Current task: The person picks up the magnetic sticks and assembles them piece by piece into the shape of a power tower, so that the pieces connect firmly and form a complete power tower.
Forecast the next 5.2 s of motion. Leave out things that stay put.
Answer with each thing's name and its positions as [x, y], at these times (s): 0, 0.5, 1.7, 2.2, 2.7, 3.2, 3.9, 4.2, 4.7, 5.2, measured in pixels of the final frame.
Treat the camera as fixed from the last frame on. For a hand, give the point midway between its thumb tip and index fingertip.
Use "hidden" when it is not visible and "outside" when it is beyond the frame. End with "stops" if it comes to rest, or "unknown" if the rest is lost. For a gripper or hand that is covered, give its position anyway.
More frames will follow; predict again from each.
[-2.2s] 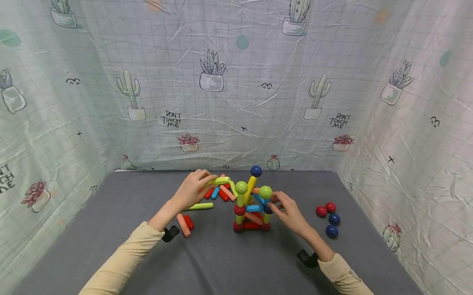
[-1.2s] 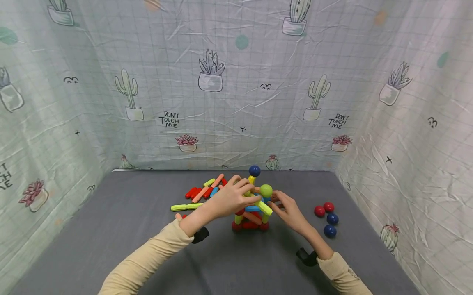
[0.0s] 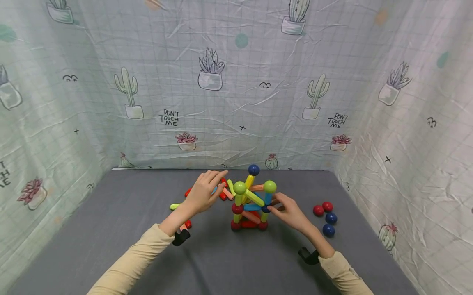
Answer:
long lime green magnetic stick: [254, 197] [254, 197] [254, 197] [254, 197] [254, 197] [254, 197] [254, 197] [254, 197] [246, 197] [241, 188]
short red magnetic stick: [188, 223] [188, 223] [221, 192] [250, 189] [259, 189] [259, 187] [256, 187] [256, 187] [249, 186] [241, 177]
left hand: [226, 180] [187, 217] [219, 195] [249, 190] [257, 191] [259, 188] [232, 195] [235, 211] [230, 201] [233, 189]
right hand: [266, 204] [264, 208] [270, 195] [271, 189] [271, 188] [272, 187] [268, 200] [266, 205] [260, 214] [236, 223]

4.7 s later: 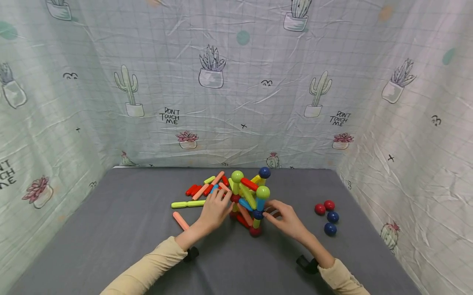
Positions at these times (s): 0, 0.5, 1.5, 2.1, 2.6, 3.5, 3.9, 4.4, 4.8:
long lime green magnetic stick: [248, 196] [242, 187] [242, 186] hidden hidden hidden hidden hidden hidden
short red magnetic stick: [250, 184] [242, 176] stops
short red magnetic stick: [191, 190] [191, 190] hidden [193, 190] [211, 171] [249, 184] [253, 189] [253, 184] [249, 185]
left hand: [232, 199] [234, 188] [195, 188] [192, 189] [212, 173] [248, 187] [252, 191] [251, 185] [243, 184]
right hand: [261, 212] [237, 222] [270, 189] [264, 193] stops

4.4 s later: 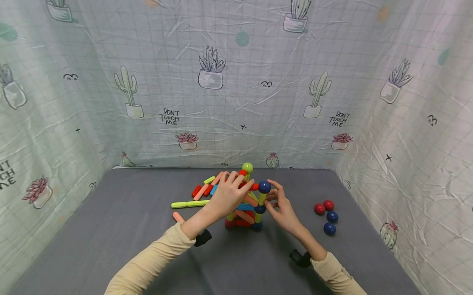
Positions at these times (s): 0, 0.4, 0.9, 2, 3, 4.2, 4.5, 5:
short red magnetic stick: [242, 174] [241, 175] [240, 176] [252, 178] stops
short red magnetic stick: [253, 187] [249, 187] [248, 187] [238, 179] [238, 175] stops
short red magnetic stick: [196, 191] [196, 191] [196, 191] [196, 191] [197, 190] [217, 176] [237, 183] [248, 189]
left hand: [250, 188] [242, 186] [228, 209] [232, 192] [198, 188] [219, 178] [238, 185] [249, 192]
right hand: [265, 192] [266, 193] [261, 204] [236, 222] [268, 187] [264, 190] stops

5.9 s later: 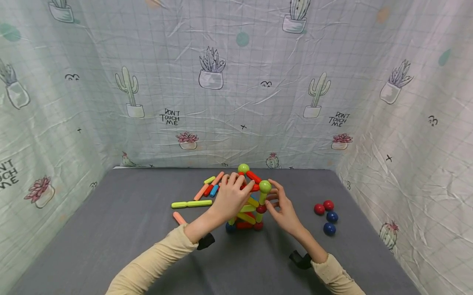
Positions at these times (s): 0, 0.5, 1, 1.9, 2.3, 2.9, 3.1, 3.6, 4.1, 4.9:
short red magnetic stick: [208, 190] [208, 190] [208, 190] [208, 190] [208, 190] [209, 189] hidden hidden hidden [245, 154]
left hand: [251, 188] [228, 203] [231, 211] [206, 201] [203, 196] [211, 191] [212, 189] [210, 189] [208, 187] [245, 154]
right hand: [266, 192] [263, 197] [260, 204] stops

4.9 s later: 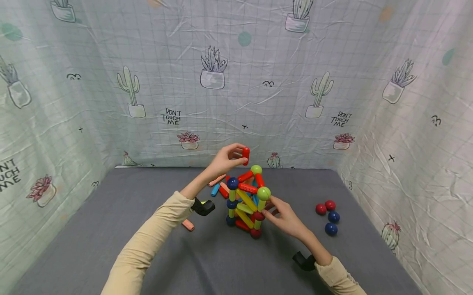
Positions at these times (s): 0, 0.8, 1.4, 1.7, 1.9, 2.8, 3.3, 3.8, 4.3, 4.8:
short red magnetic stick: [245, 156] [258, 159] stops
short blue magnetic stick: [215, 190] [215, 190] [215, 190] [215, 190] [215, 190] [216, 187] [216, 186] [227, 167] [233, 171] [233, 171]
left hand: [246, 156] [255, 157] [224, 172] [217, 183] [218, 185] [216, 192] [218, 187] [226, 167] [232, 172] [229, 197]

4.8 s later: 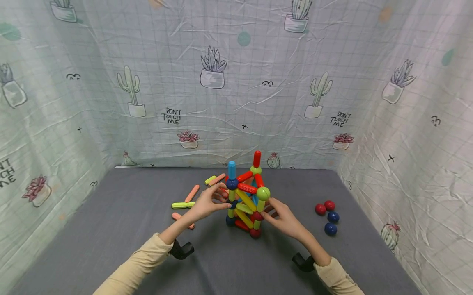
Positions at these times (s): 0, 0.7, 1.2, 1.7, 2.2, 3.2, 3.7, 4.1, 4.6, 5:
magnetic stick-and-ball tower: [248, 204] [255, 203] stops
short red magnetic stick: [245, 176] [259, 175] [261, 176] stops
short red magnetic stick: [257, 159] [276, 166] stops
short blue magnetic stick: [232, 170] [245, 161] [249, 160] stops
short red magnetic stick: [224, 193] [224, 193] [224, 193] [224, 193] [222, 198] [249, 171] [256, 180] stops
left hand: [228, 196] [238, 193] [227, 189] [222, 194] [222, 195] [249, 170] [256, 180] [255, 189] [253, 193] [253, 192]
right hand: [258, 211] [255, 217] [265, 206] [279, 194] [275, 196] [272, 197] [272, 197] [287, 200] [312, 204] [316, 210]

